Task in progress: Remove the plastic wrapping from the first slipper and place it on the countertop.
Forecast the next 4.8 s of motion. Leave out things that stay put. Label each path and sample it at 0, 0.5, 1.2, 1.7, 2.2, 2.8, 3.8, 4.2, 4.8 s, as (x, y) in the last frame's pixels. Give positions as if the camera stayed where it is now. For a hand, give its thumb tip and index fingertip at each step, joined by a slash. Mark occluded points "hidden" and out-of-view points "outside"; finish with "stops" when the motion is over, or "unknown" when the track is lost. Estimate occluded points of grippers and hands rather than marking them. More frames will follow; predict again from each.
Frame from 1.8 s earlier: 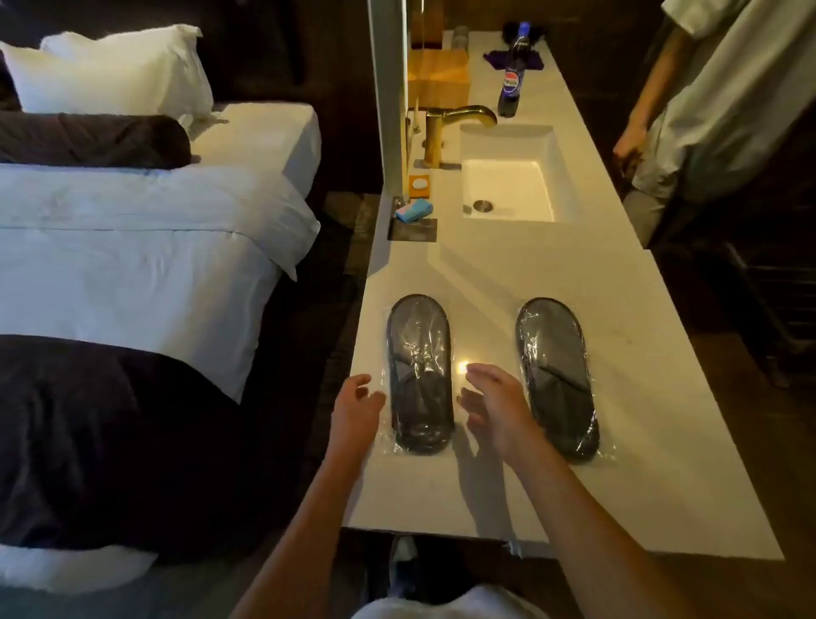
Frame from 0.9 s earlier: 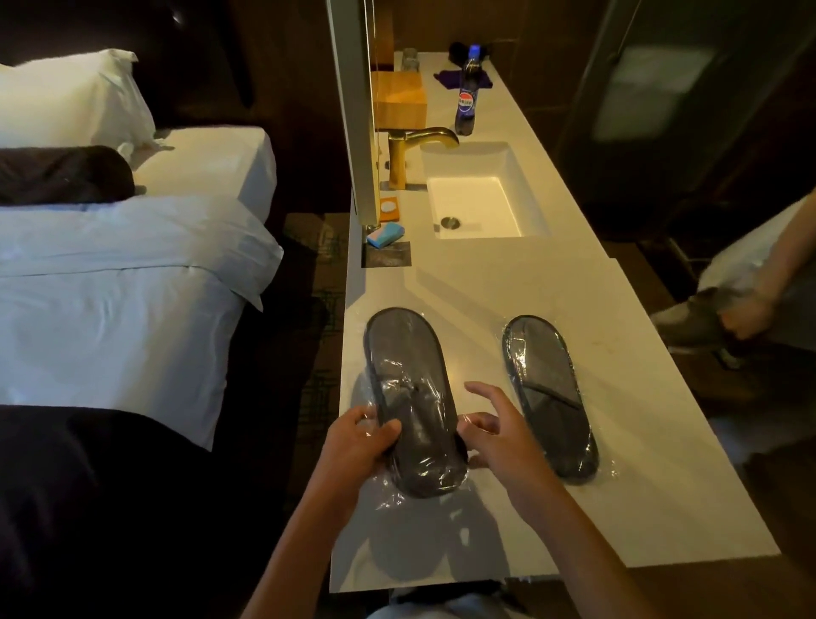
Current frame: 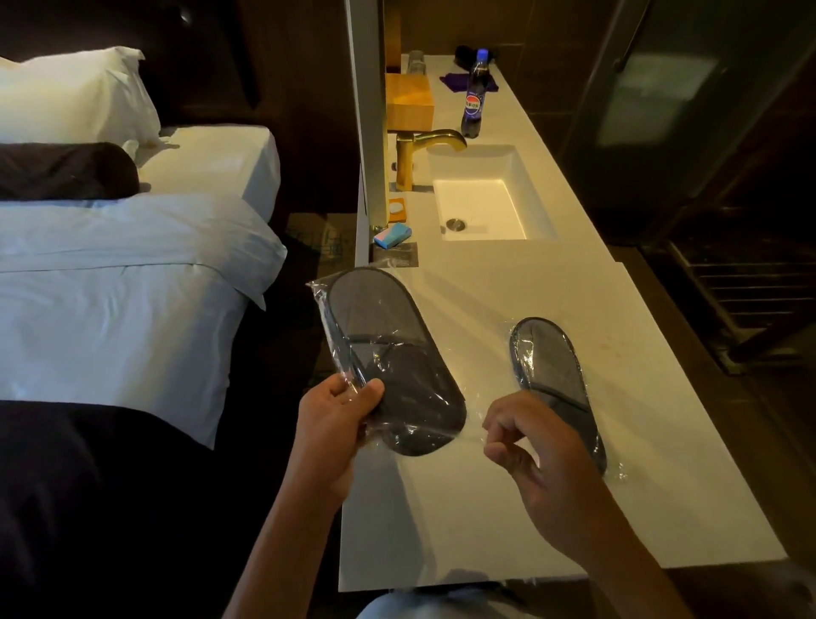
grey and black slipper: (395, 361) (408, 367) (400, 354) (416, 348) (466, 378) (484, 350) (471, 369) (492, 384) (477, 414)
clear plastic wrapper: (390, 361) (403, 366) (394, 355) (404, 337) (424, 321) (444, 297) (438, 276) (447, 300) (447, 300)
left hand: (379, 385)/(382, 383) (399, 387)/(397, 382) (385, 379)/(388, 373) (404, 347)/(396, 337) (397, 261)/(400, 264) (430, 303)/(435, 308) (411, 288)/(418, 284) (409, 318)/(393, 312) (438, 425)/(413, 394)
right hand: (475, 439)/(486, 447) (434, 437)/(418, 411) (461, 443)/(447, 444) (442, 436)/(440, 424) (474, 484)/(474, 481) (484, 422)/(485, 417) (479, 435)/(481, 427) (490, 462)/(485, 452) (462, 473)/(462, 459)

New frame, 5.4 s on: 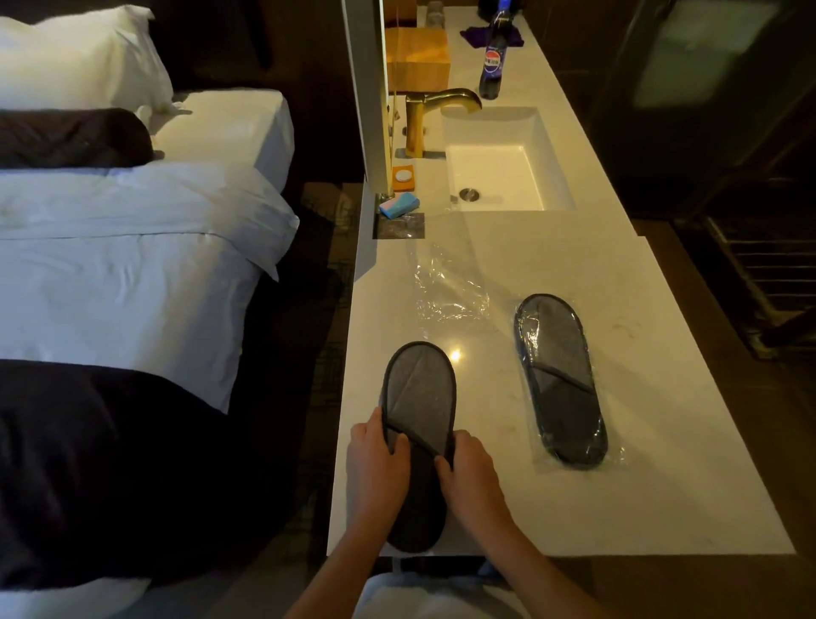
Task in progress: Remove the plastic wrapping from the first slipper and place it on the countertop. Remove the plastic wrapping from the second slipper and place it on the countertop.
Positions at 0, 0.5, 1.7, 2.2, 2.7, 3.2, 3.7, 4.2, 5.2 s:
grey and black slipper: (417, 444) (438, 447) (519, 433) stops
grey and black slipper: (561, 379) (561, 379) (537, 378) (485, 321) (489, 316) (475, 309) (486, 305) (508, 301) (539, 358)
clear plastic wrapper: (564, 383) (564, 383) (537, 384) (484, 327) (490, 319) (474, 313) (485, 311) (502, 297) (506, 281)
left hand: (405, 433)/(395, 415) (400, 432)/(368, 407) (535, 393)/(531, 384) (479, 341)/(476, 330) (481, 332)/(476, 325) (476, 324)/(468, 315) (479, 319)/(475, 311) (501, 316)/(494, 311) (487, 235)/(483, 250)
right hand: (439, 450)/(443, 439) (457, 441)/(467, 419) (577, 398)/(579, 371) (554, 372)/(546, 350) (563, 382)/(565, 385) (564, 399)/(570, 360) (533, 405)/(521, 404) (549, 373)/(540, 362) (580, 449)/(573, 429)

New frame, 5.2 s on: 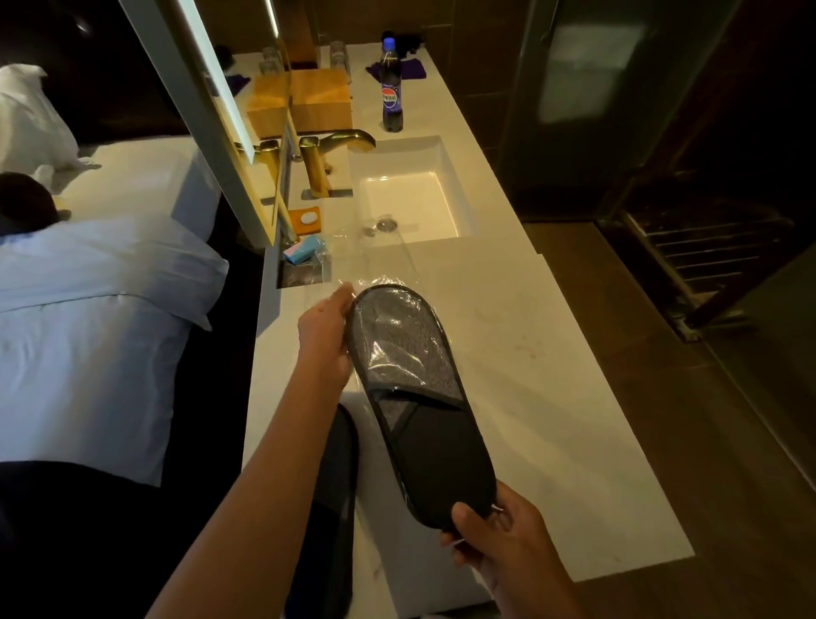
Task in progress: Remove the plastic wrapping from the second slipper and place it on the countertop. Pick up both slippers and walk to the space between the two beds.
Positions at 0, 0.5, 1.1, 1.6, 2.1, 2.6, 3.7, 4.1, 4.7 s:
grey and black slipper: (421, 406) (437, 428) (471, 389) (472, 397) (487, 431) (494, 457) (310, 592) outside outside
clear plastic wrapper: (393, 325) (405, 332) (448, 311) (423, 300) (424, 296) (427, 305) (427, 305) hidden hidden
left hand: (357, 287)/(363, 298) (388, 343)/(397, 349) (426, 304)/(430, 306) (410, 295)/(415, 297) (401, 287)/(411, 297) (433, 409)/(426, 403) (266, 580)/(259, 564) outside outside
right hand: (441, 511)/(448, 482) (459, 464)/(452, 456) (485, 394)/(480, 385) (482, 407)/(478, 399) (500, 442)/(494, 434) (506, 468)/(501, 457) (314, 549)/(310, 536) outside outside

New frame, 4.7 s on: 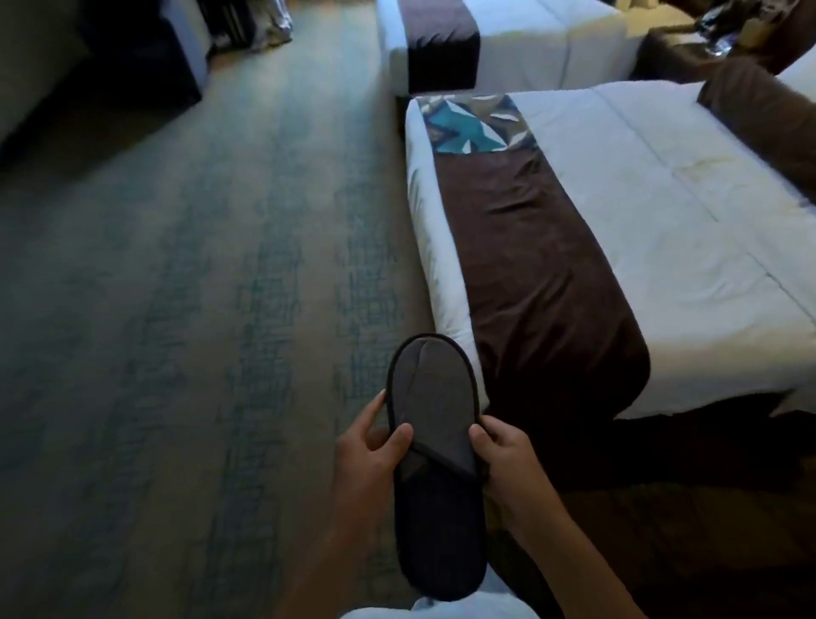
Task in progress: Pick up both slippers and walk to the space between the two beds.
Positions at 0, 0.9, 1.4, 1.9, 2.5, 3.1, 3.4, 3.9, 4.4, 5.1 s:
grey and black slipper: (436, 465) (385, 225) (347, 133) (369, 72) (366, 27) outside outside outside outside (575, 4)
left hand: (413, 428)/(389, 390) (366, 208)/(360, 203) (333, 120)/(336, 126) (359, 60)/(360, 64) (360, 17)/(360, 19) outside outside outside outside outside
right hand: (468, 424)/(450, 426) (401, 207)/(391, 210) (360, 119)/(353, 124) (378, 63)/(376, 68) (375, 15)/(379, 29) outside outside outside outside (587, 1)/(585, 20)

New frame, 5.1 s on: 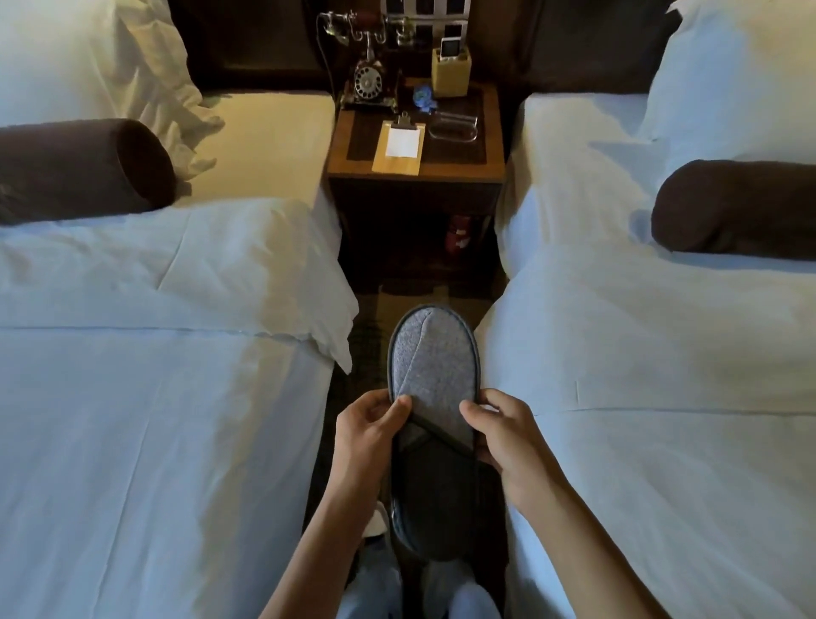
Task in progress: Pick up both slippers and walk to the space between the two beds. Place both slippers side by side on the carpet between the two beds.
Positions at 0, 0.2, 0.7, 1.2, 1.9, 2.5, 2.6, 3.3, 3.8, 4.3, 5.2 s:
grey and black slipper: (433, 431) (430, 407) (432, 409) (426, 423) (425, 424) (427, 431) (428, 432) (438, 416) (424, 414) stops
grey and black slipper: hidden hidden hidden hidden (419, 425) (426, 431) (427, 433) (428, 432) (422, 441) stops
left hand: (409, 396)/(411, 395) (413, 384)/(414, 383) (421, 397)/(421, 395) (419, 412)/(419, 411) (425, 414)/(422, 413) (426, 420)/(422, 405) (427, 422)/(422, 405) (416, 431)/(413, 423) (415, 450)/(408, 449) (416, 459)/(412, 461) (414, 459)/(417, 462)
right hand: (455, 396)/(460, 396) (448, 389)/(451, 397) (443, 399)/(442, 403) (437, 414)/(438, 420) (427, 416)/(436, 406) (429, 419)/(427, 416) (429, 420)/(426, 419) (444, 413)/(446, 402) (430, 405)/(427, 391) (420, 405)/(415, 394) (416, 407)/(416, 397)

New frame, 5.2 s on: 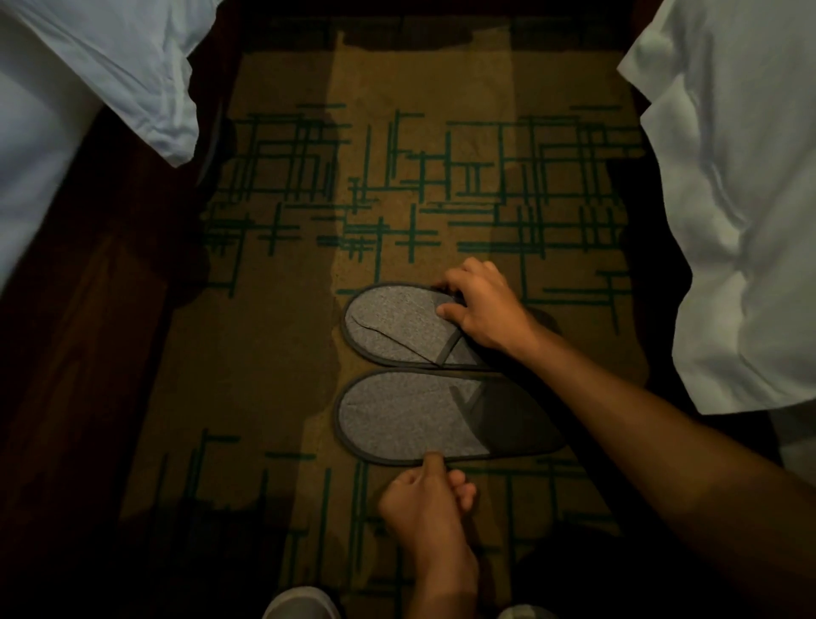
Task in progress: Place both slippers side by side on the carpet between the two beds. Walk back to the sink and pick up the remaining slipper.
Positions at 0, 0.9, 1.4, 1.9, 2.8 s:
grey and black slipper: (446, 329) (458, 321) (472, 314) stops
left hand: (433, 454)/(443, 469) (420, 501)/(434, 502) unknown
right hand: (437, 310)/(437, 286) (536, 379)/(520, 374) unknown

